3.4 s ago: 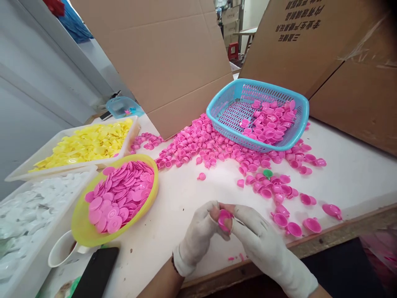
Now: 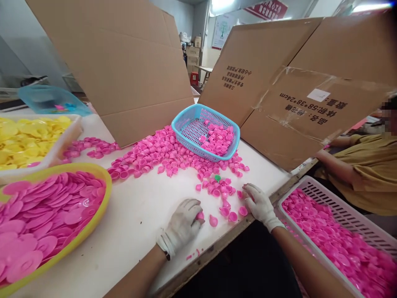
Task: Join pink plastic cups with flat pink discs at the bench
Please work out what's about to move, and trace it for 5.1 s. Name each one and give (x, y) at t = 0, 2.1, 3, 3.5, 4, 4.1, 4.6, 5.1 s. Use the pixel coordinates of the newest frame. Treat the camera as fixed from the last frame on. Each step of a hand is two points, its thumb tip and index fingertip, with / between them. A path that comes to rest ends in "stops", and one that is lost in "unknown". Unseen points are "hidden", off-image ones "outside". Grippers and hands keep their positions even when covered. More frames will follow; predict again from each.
flat pink disc: hidden hidden hidden (133, 179) (220, 223) (218, 221) stops
left hand: (202, 220)/(205, 215) (200, 201)/(199, 203) (88, 195)/(93, 195) (133, 186)/(133, 183) (214, 223)/(211, 222) (215, 221)/(212, 220) (214, 219)/(213, 218) (219, 220)/(215, 216)
right hand: (246, 196)/(242, 188) (232, 233)/(231, 241) (221, 211)/(217, 203) (223, 210)/(217, 213) (224, 220)/(228, 225) (222, 218)/(224, 222) (221, 220)/(219, 221) (215, 218)/(216, 221)

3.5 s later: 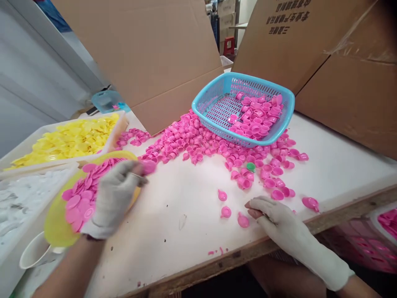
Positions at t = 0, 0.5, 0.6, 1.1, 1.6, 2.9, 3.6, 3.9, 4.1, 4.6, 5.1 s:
pink plastic cup: (222, 195) (222, 195) (222, 195) (222, 195) (222, 195) (222, 195) (222, 195) (222, 195) (237, 199) stops
flat pink disc: (148, 167) (250, 226) (247, 223) (245, 222) (245, 220) hidden hidden hidden hidden hidden hidden
flat pink disc: hidden hidden hidden hidden hidden hidden (215, 208) (218, 207) (222, 211) (247, 214) (246, 218)
left hand: (147, 174)/(149, 171) (240, 226)/(238, 222) (242, 223)/(240, 219) (242, 219)/(242, 217) (249, 223)/(243, 217) (111, 177)/(112, 175) (202, 193)/(205, 187) (218, 211)/(219, 218) (228, 215)/(229, 220) (244, 218)/(243, 214) (245, 213)/(241, 212)
right hand: (255, 211)/(246, 213) (256, 224)/(262, 233) (253, 220)/(257, 228) (252, 222)/(249, 223) (244, 218)/(245, 222) (239, 212)/(227, 206) (261, 210)/(245, 205) (229, 193)/(224, 196) (235, 188)/(230, 190) (249, 211)/(250, 215) (245, 216)/(246, 213)

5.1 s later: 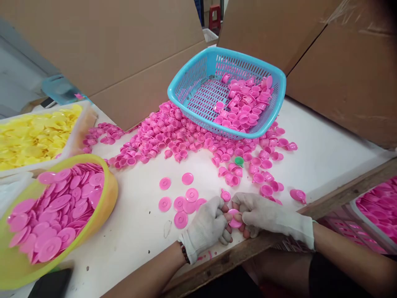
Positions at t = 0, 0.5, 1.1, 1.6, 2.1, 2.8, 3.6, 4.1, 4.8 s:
flat pink disc: (192, 195) (192, 195) (196, 198) (232, 208) (232, 210) (232, 211) hidden hidden hidden
flat pink disc: (165, 184) (165, 184) (165, 184) (165, 184) (165, 184) (165, 184) (188, 190) (208, 195) (227, 219)
pink plastic cup: hidden hidden hidden hidden hidden hidden (230, 206) (224, 221) hidden
left hand: (233, 214)/(229, 212) (227, 218)/(224, 211) (193, 202)/(197, 204) (229, 204)/(228, 203) (236, 205)/(231, 207) (231, 215)/(229, 205) (176, 193)/(182, 193) (206, 193)/(206, 193) (223, 211)/(222, 212)
right hand: (234, 217)/(234, 213) (236, 214)/(236, 214) (235, 211)/(224, 212) (231, 205)/(235, 209) (230, 206)/(234, 208) (231, 207)/(233, 210) (239, 205)/(238, 211) (232, 201)/(231, 203) (225, 216)/(226, 211)

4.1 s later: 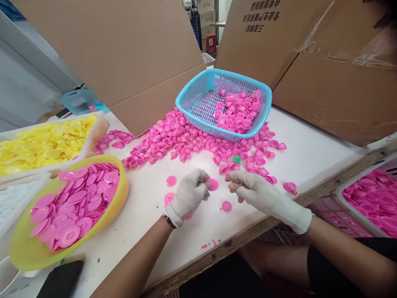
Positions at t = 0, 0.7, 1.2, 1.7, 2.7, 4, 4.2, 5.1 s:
flat pink disc: (212, 185) (228, 203) (229, 203) (240, 88) hidden hidden hidden hidden
flat pink disc: hidden (194, 198) (194, 198) (194, 198) (210, 198) (236, 200) (237, 199) hidden
flat pink disc: hidden (183, 198) (183, 198) (183, 198) (183, 198) (183, 198) (183, 198) (213, 190)
left hand: (210, 185)/(210, 185) (225, 203)/(225, 204) (232, 210)/(225, 206) (188, 197)/(191, 199) (211, 199)/(210, 200) (241, 207)/(235, 201) (224, 199)/(221, 195) (205, 195)/(209, 200)
right hand: (232, 190)/(231, 191) (227, 205)/(228, 203) (227, 208)/(228, 205) (255, 148)/(249, 142) (242, 194)/(241, 196) (233, 200)/(238, 202) (237, 191)/(240, 189) (239, 200)/(238, 203)

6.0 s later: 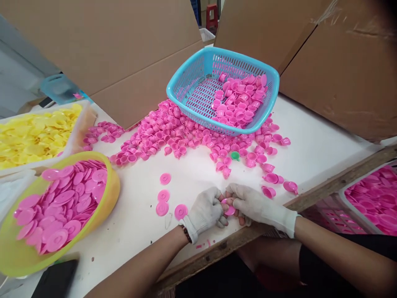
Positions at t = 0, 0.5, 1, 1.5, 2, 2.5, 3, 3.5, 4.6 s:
flat pink disc: (165, 178) (165, 178) (165, 178) (165, 178) (165, 178) (165, 178) (165, 178) (169, 180) (225, 197)
flat pink disc: (181, 212) (181, 212) (185, 212) (213, 202) (228, 214) (228, 213) (225, 209) hidden hidden
left hand: (228, 209)/(225, 205) (233, 214)/(227, 207) (183, 216)/(186, 211) (212, 201)/(212, 200) (219, 210)/(221, 204) (230, 210)/(225, 210) (231, 218)/(226, 210) (175, 185)/(173, 183) (228, 197)/(224, 197)
right hand: (227, 203)/(228, 204) (225, 206)/(225, 206) (247, 156)/(249, 155) (236, 196)/(228, 191) (228, 209)/(229, 208) (228, 209)/(229, 210) (228, 209)/(230, 212) (263, 148)/(257, 142) (235, 199)/(233, 197)

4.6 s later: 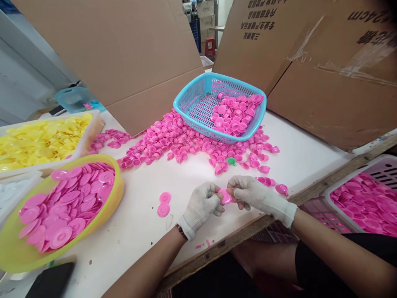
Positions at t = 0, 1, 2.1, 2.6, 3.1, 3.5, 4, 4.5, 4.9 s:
flat pink disc: (165, 198) (165, 198) (208, 197) (213, 195) (219, 202) (224, 202) (222, 211) (221, 210) (224, 148)
left hand: (226, 194)/(223, 194) (232, 202)/(229, 196) (210, 195)/(207, 192) (214, 193)/(210, 196) (224, 203)/(220, 207) (220, 211)/(225, 214) (229, 205)/(220, 204) (226, 213)/(220, 205) (189, 204)/(189, 195)
right hand: (233, 196)/(231, 195) (228, 196)/(228, 197) (229, 195)/(225, 192) (226, 193)/(227, 194) (229, 202)/(228, 205) (227, 202)/(226, 203) (225, 210)/(224, 205) (220, 206)/(221, 206) (240, 167)/(238, 160)

